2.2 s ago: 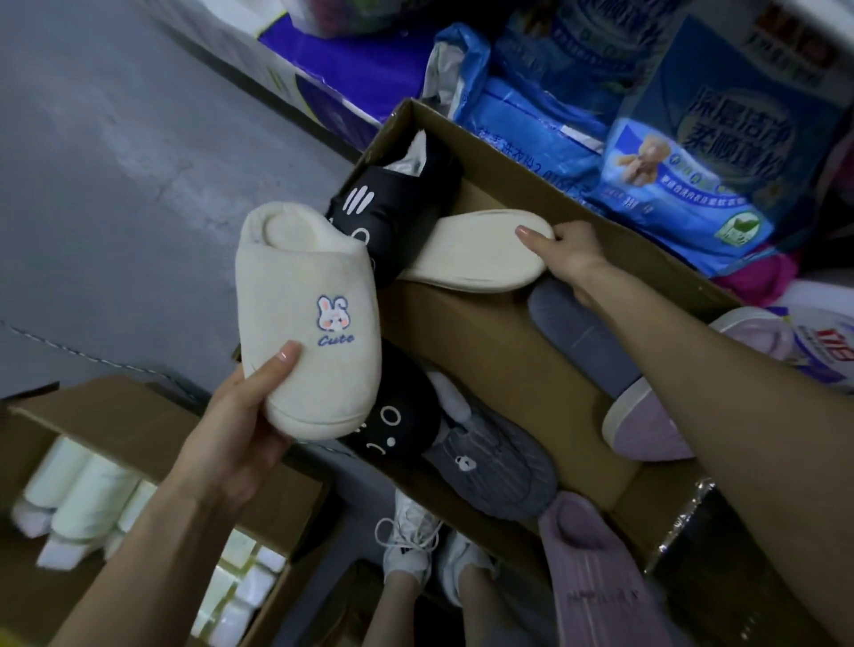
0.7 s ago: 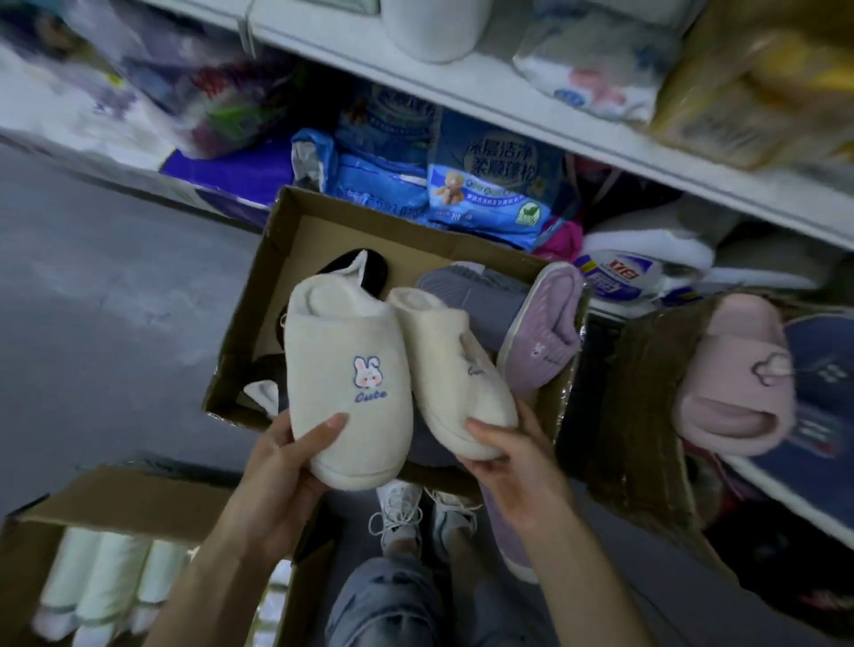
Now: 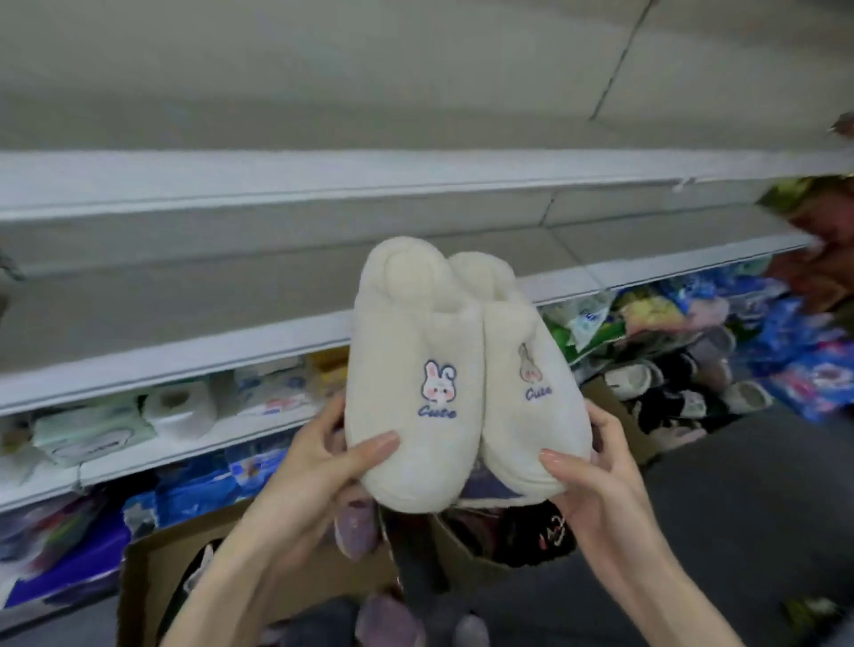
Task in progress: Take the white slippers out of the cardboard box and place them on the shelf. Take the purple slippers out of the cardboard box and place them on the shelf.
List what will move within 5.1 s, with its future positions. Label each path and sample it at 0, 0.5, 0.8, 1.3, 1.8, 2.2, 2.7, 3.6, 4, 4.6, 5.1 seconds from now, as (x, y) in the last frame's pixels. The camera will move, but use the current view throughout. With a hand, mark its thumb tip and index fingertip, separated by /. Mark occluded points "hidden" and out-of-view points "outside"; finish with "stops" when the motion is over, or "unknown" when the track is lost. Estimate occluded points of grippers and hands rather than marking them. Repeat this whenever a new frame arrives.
white bunny slipper: (415, 376) outside outside outside outside outside outside outside hidden hidden hidden
white bunny slipper: (523, 380) outside outside outside outside outside outside outside hidden hidden hidden
left hand: (418, 457)/(391, 393) outside outside outside outside outside outside (358, 145)/(327, 30) (69, 565)/(10, 491) outside outside
right hand: (544, 466)/(557, 397) outside outside outside outside outside outside (476, 159)/(414, 12) (298, 465)/(238, 396) (322, 625)/(328, 585) (311, 637)/(316, 595)

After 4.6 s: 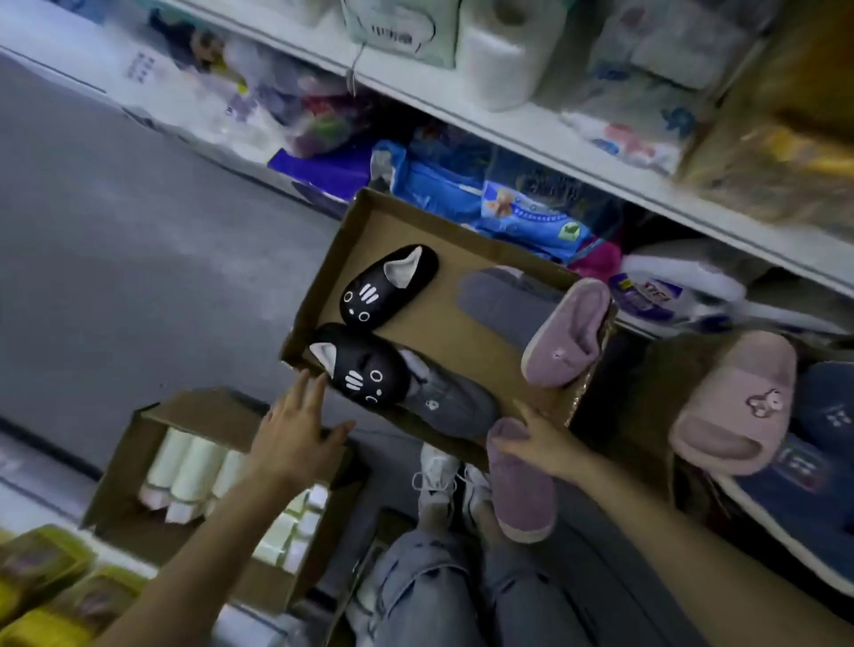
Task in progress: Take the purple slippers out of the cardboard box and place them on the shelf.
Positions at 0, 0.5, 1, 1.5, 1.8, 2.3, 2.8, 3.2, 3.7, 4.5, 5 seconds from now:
gray ribbed bear slipper: (447, 396) (447, 396) (445, 395) (447, 350) (394, 325) (374, 328) (358, 328) (367, 332) (355, 325) (358, 351) (396, 337)
gray ribbed bear slipper: (507, 304) (507, 304) (507, 304) (507, 304) (507, 304) (489, 307) (483, 339) (487, 347) (474, 317) (502, 348) (519, 336)
left hand: (352, 414)/(322, 364) (381, 385)/(354, 353) (381, 379)/(353, 351) (442, 368)/(437, 368) (393, 340)/(387, 332) (372, 347)/(364, 333) (356, 346)/(352, 332) (373, 346)/(361, 338) (356, 344)/(352, 330) (359, 369)/(356, 356) (393, 365)/(388, 344)
right hand: (485, 443)/(509, 403) (452, 405)/(476, 374) (443, 395)/(471, 385) (463, 369)/(469, 372) (457, 335)/(461, 335) (492, 297)/(509, 288) (483, 305)/(494, 297) (484, 317)/(502, 319) (461, 307)/(478, 296) (494, 318)/(521, 296) (535, 313)/(574, 317)

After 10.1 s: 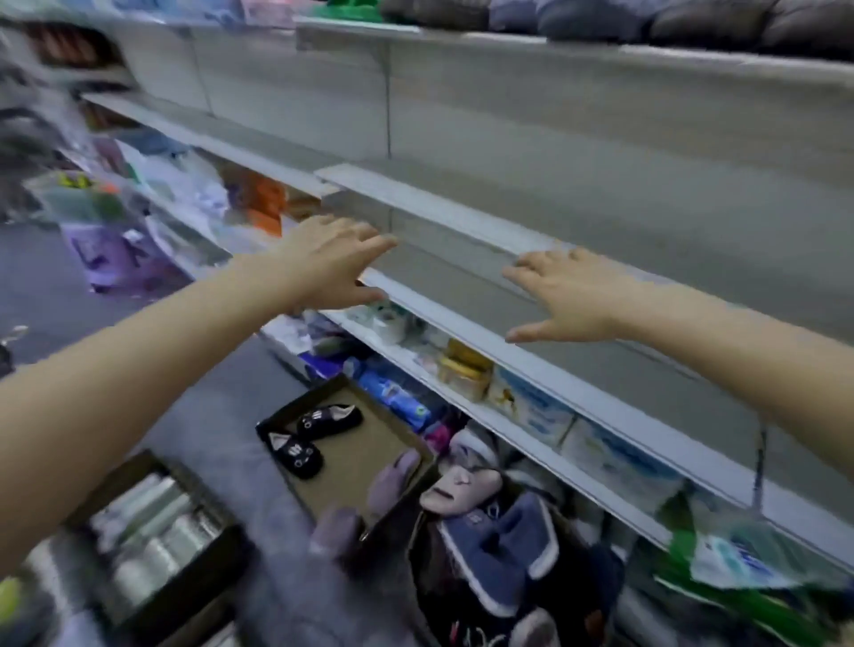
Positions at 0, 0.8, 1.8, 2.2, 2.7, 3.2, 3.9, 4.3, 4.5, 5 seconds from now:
purple ribbed slipper: (336, 532) (336, 532) (336, 510) (394, 442) (420, 472) (414, 462) (444, 433) (634, 448) (826, 414) hidden
purple ribbed slipper: (392, 483) (392, 483) (392, 483) (392, 483) (395, 477) (389, 464) (400, 406) (547, 408) (684, 348) outside
left hand: (387, 293)/(396, 236) (299, 461)/(291, 436) (319, 505)/(324, 520) (342, 472)/(344, 480) (375, 485)/(372, 498) (380, 467)/(377, 477) (390, 429)/(390, 425) (552, 455)/(527, 432) (697, 419)/(653, 376) outside
right hand: (499, 330)/(498, 256) (385, 445)/(396, 426) (333, 516)/(340, 527) (385, 459)/(394, 455) (409, 484)/(419, 486) (403, 472)/(413, 476) (437, 466)/(451, 450) (641, 514)/(650, 474) (822, 500)/outside unknown

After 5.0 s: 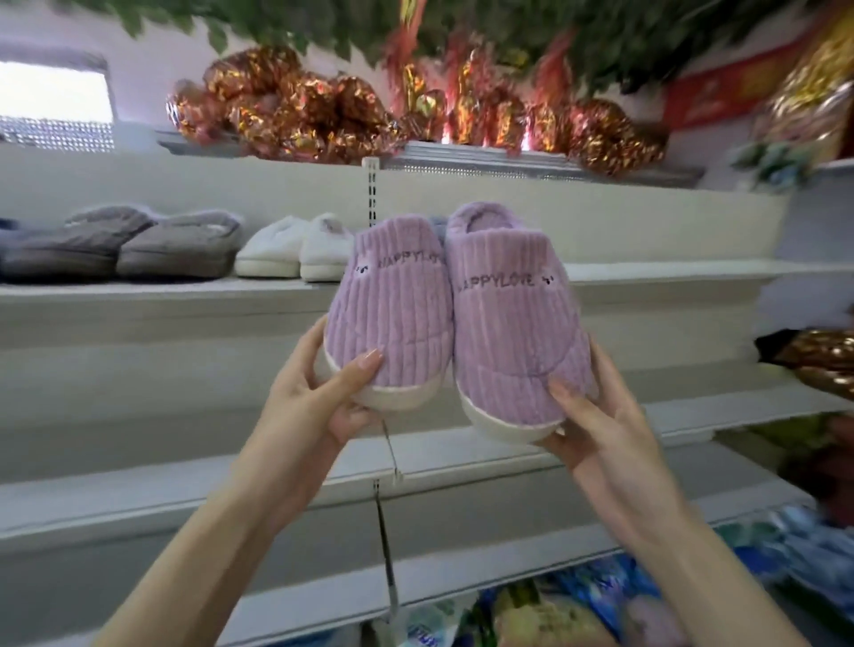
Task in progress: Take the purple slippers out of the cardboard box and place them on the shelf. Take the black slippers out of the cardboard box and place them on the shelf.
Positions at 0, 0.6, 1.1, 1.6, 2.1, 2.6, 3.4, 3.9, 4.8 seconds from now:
purple ribbed slipper: (515, 320) (642, 254) (625, 246) (612, 248) (595, 248) (587, 239) stops
purple ribbed slipper: (391, 311) (569, 246) (553, 250) (550, 248) (530, 246) stops
left hand: (381, 358)/(369, 309) (585, 247)/(572, 248) (574, 242)/(546, 268) (573, 265)/(570, 239) (552, 260)/(547, 237) (509, 263)/(500, 233) unknown
right hand: (551, 385)/(556, 319) (671, 260)/(658, 248) (657, 246)/(622, 252) (641, 260)/(607, 235) (619, 264)/(593, 238) (562, 281)/(548, 221) unknown

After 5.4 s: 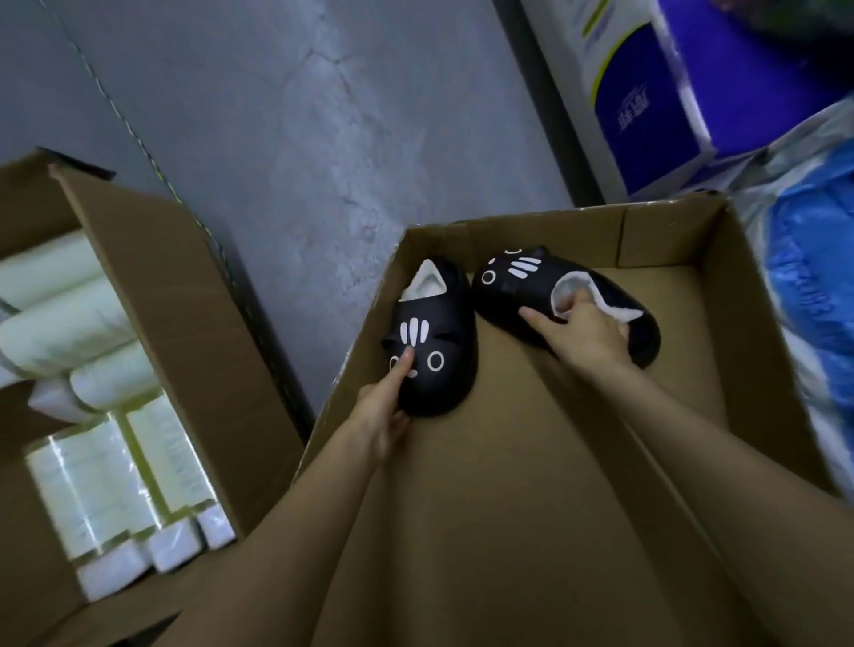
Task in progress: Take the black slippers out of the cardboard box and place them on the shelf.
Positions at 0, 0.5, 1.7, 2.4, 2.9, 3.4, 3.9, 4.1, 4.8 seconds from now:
black cat slipper: (563, 307) (591, 345) hidden hidden hidden hidden hidden hidden hidden
left hand: (420, 353)/(419, 375) (451, 347)/(427, 364) unknown
right hand: (526, 301)/(564, 305) (554, 309)/(583, 327) unknown

